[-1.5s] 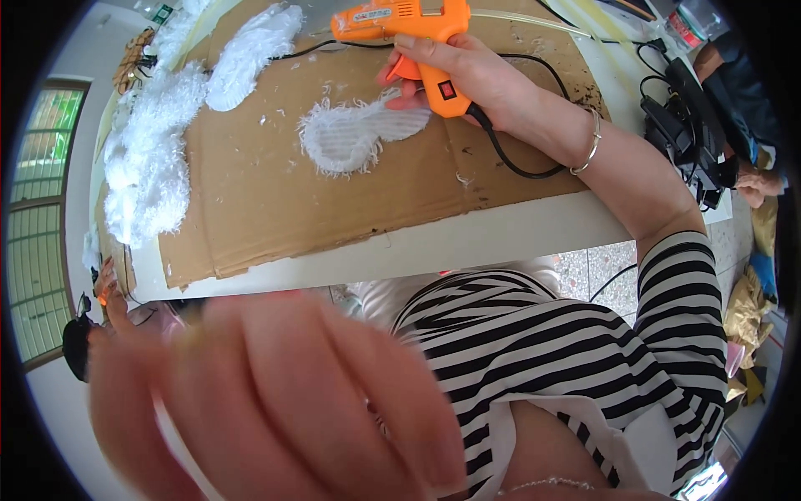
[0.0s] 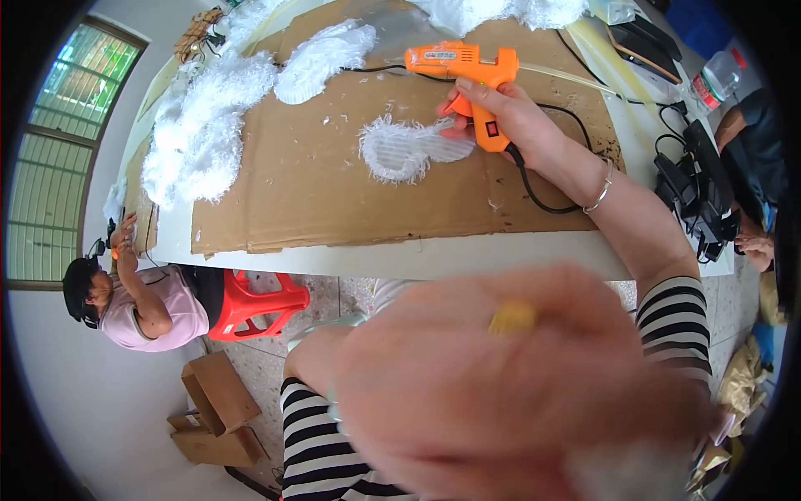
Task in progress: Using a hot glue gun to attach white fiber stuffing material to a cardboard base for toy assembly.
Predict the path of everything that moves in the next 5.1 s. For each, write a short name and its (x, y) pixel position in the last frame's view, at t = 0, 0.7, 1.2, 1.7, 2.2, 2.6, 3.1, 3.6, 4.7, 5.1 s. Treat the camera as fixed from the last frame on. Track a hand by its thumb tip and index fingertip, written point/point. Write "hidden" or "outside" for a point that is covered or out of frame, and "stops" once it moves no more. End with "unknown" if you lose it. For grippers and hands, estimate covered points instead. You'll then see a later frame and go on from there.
orange hot glue gun: (476, 71) (481, 69) (481, 71) (482, 70) (472, 69) (478, 70) (480, 67) (478, 74) (440, 62) (459, 70)
crumpled white tissue: (626, 473) (462, 215) (386, 130) hidden hidden hidden (595, 349) (538, 438) (674, 83) (664, 142)
left hand: (601, 396)/(668, 314) outside (367, 146)/(358, 119) (549, 356)/(548, 306) outside outside/(424, 478) (556, 429)/(507, 347) (582, 462)/(588, 455) (676, 89)/(670, 71) (672, 103)/(665, 98)
right hand: (465, 78)/(454, 94) (469, 74)/(455, 91) (467, 79)/(456, 95) (466, 77)/(457, 97) (472, 80)/(459, 95) (469, 80)/(456, 94) (469, 77)/(457, 91) (471, 79)/(460, 91) (434, 76)/(426, 82) (440, 90)/(432, 96)

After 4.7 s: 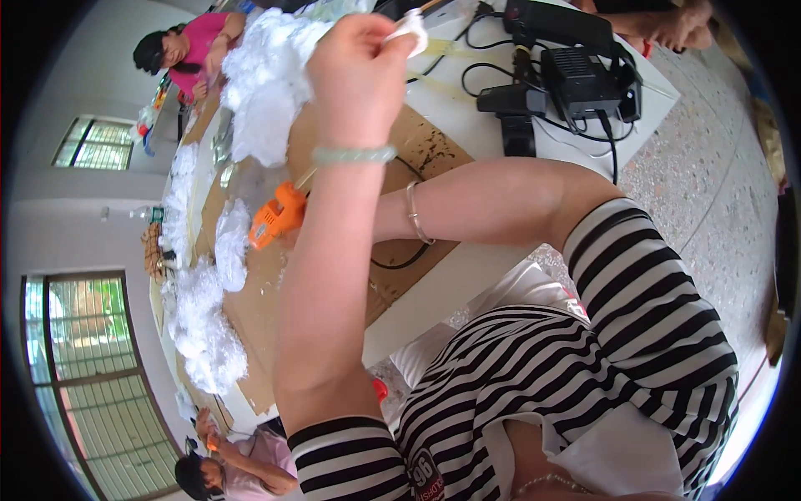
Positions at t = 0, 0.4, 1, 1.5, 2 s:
orange hot glue gun: (283, 210) (292, 211) (281, 191) (325, 186) (374, 176)
crumpled white tissue: (411, 31) (483, 74) (483, 74) (483, 74) hidden
left hand: (410, 40)/(391, 32) (441, 41)/(436, 42) (266, 301)/(257, 294) (305, 303)/(288, 292) (315, 248)/(313, 244)
right hand: (284, 228)/(290, 228) (289, 242)/(297, 238) (270, 210)/(280, 216) (267, 185)/(276, 189) (391, 209)/(373, 186)

